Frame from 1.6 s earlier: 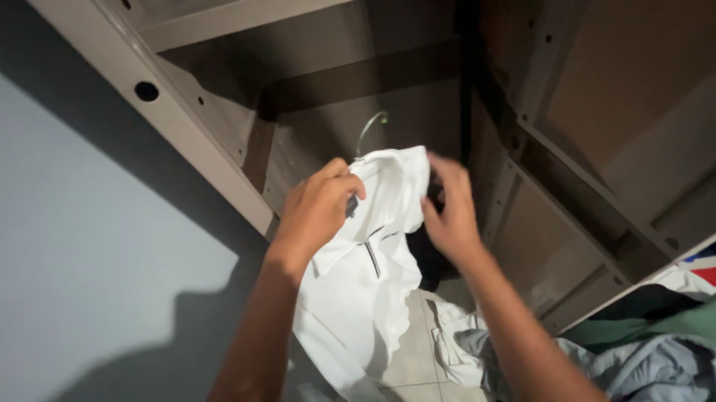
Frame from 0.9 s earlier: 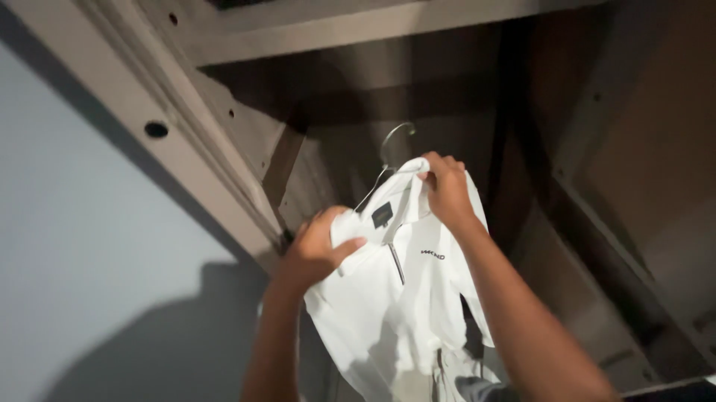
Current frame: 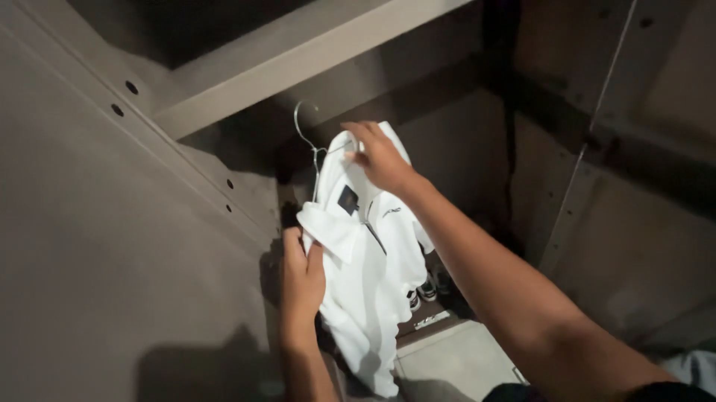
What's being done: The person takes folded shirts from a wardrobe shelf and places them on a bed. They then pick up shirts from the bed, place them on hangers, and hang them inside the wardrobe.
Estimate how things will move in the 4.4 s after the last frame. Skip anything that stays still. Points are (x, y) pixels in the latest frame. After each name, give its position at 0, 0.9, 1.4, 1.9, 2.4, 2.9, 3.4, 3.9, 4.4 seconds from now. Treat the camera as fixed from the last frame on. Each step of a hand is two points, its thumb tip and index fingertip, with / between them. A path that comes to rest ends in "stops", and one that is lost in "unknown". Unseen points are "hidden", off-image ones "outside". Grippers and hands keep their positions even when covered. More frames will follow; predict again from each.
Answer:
white zip-collar shirt on wire hanger: (364, 257) (341, 215) (344, 226) (345, 223) (345, 217) (349, 220) (352, 224) (352, 224) hidden
left hand: (318, 244)/(308, 235) (277, 158)/(267, 141) (271, 136)/(288, 142) (277, 140)/(291, 144) (294, 141)/(290, 143) (296, 156)/(288, 148) (329, 183)/(326, 173) (533, 237)/(538, 236) outside
right hand: (350, 155)/(345, 127) (280, 156)/(268, 158) (286, 140)/(277, 146) (288, 146)/(280, 158) (290, 144)/(281, 152) (301, 150)/(291, 164) (407, 168)/(395, 170) outside unknown

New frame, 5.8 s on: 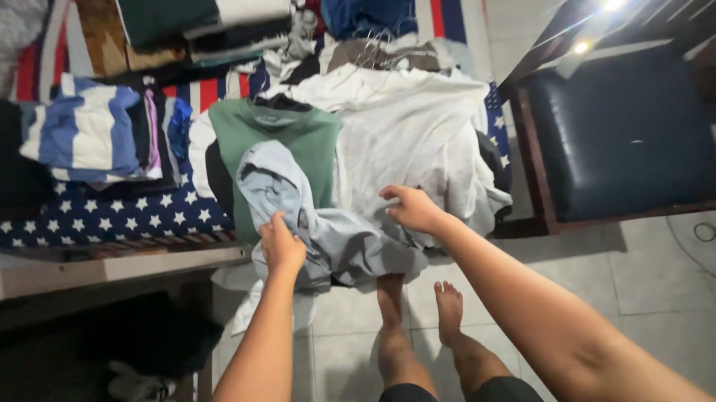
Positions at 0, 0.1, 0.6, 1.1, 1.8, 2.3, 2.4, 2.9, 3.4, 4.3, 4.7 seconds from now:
gray-blue hoodie on wire hanger: (313, 229) (312, 227) (309, 216) (318, 220) (299, 232) (288, 238) (293, 245) (233, 326) outside outside outside
left hand: (297, 239)/(282, 215) (298, 238)/(275, 214) (309, 224)/(274, 214) (326, 228)/(308, 216) (283, 219)/(255, 196) (124, 300)/(48, 289) (100, 331)/(27, 310) outside outside outside outside
right hand: (389, 212)/(382, 194) (379, 217)/(373, 197) (351, 220)/(352, 207) (339, 235)/(342, 213) (328, 226)/(322, 205) (291, 170)/(299, 137) (272, 168)/(264, 126) outside outside outside outside

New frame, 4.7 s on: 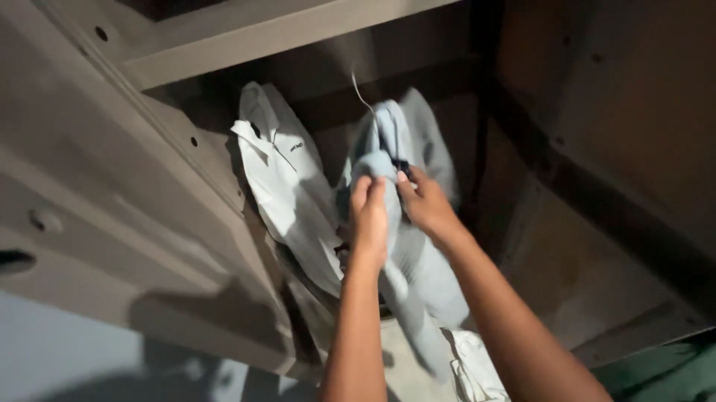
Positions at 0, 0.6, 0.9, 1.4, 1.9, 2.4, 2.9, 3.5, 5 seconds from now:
gray-blue hoodie on wire hanger: (412, 240) (375, 216) (376, 221) (378, 207) (366, 197) (365, 203) (360, 189) (353, 189) (390, 234)
left hand: (382, 179)/(387, 187) (357, 125)/(359, 122) (361, 123)/(359, 120) (358, 101)/(355, 97) (340, 84)/(340, 88) (338, 102)/(332, 98) (340, 88)/(335, 85) (329, 101)/(317, 93) (381, 173)/(379, 165)
right hand: (399, 174)/(403, 167) (364, 176)/(377, 136) (361, 169)/(363, 154) (360, 143)/(354, 113) (346, 114)/(338, 102) (344, 135)/(333, 114) (342, 118)/(335, 103) (329, 138)/(342, 123) (504, 171)/(486, 175)

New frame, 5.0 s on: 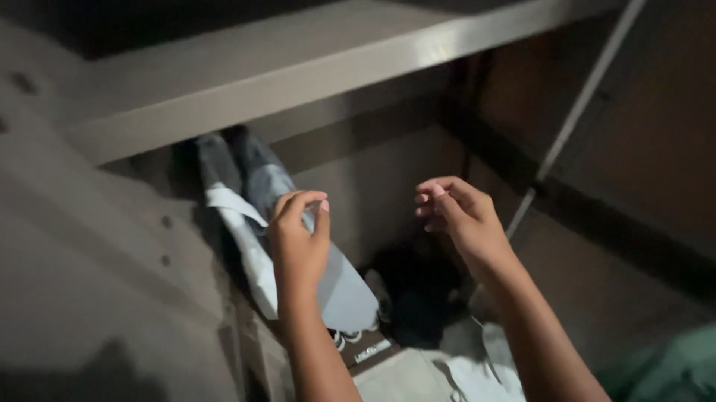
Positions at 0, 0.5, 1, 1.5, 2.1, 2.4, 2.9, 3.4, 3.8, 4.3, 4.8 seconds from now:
green sweatshirt on wire hanger: (666, 374) (666, 374) (666, 374) (666, 374) (666, 374) (666, 374) outside outside outside outside outside
left hand: (324, 203)/(321, 196) (543, 251)/(547, 248) outside outside outside outside outside outside outside outside outside
right hand: (436, 187)/(420, 192) outside/(700, 269) outside outside outside outside outside outside outside outside outside

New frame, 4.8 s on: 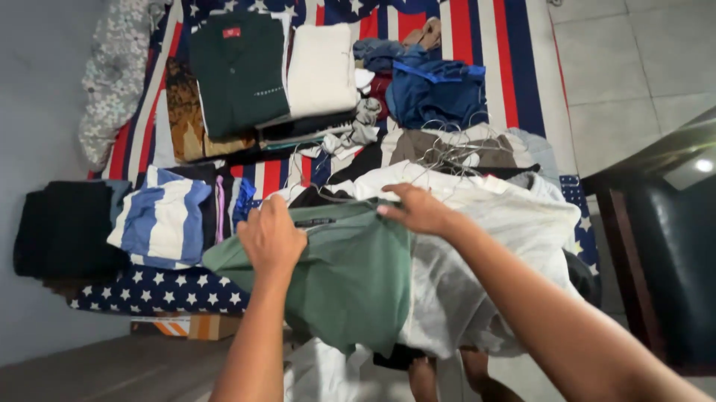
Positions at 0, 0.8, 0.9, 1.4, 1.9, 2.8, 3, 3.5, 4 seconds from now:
green sweatshirt on wire hanger: (341, 274) (344, 299) (354, 300) (389, 316) outside outside outside outside outside
left hand: (291, 224)/(282, 209) (247, 360)/(191, 368) (264, 363)/(203, 373) outside unknown
right hand: (380, 211)/(383, 189) (474, 260)/(467, 228) (474, 250)/(468, 222) (477, 384)/(473, 374) unknown

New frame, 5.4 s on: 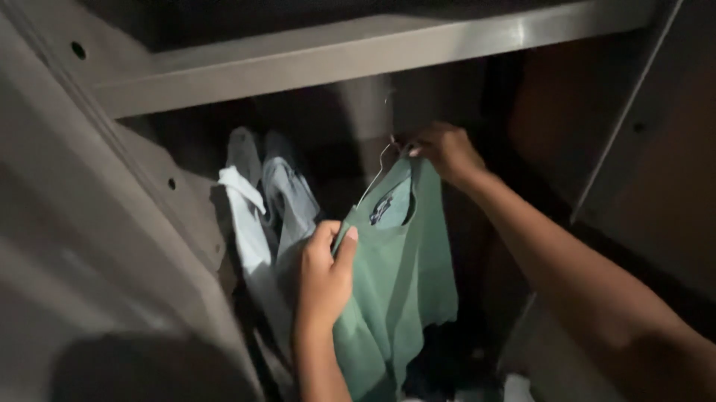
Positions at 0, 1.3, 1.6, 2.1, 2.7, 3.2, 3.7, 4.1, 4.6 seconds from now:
gray-blue hoodie on wire hanger: (291, 229) (291, 229) (291, 229) (291, 229) (330, 272) (301, 288) (316, 305) (309, 279) (309, 279)
green sweatshirt on wire hanger: (392, 279) (376, 232) (366, 234) (380, 261) (397, 274) (356, 264) (353, 271) (359, 238) (359, 238)
left hand: (355, 229)/(349, 236) (341, 156)/(338, 156) (338, 168)/(333, 167) (361, 189)/(366, 198) (314, 221)/(301, 200) (279, 229)/(269, 202) (310, 227)/(307, 213) (415, 250)/(415, 243) (662, 313)/(662, 311)
right hand: (415, 151)/(413, 141) (352, 123)/(349, 115) (355, 128)/(352, 110) (358, 172)/(365, 160) (366, 206)/(363, 185) (314, 216)/(324, 183) (326, 223)/(334, 198) (456, 266)/(443, 258) outside

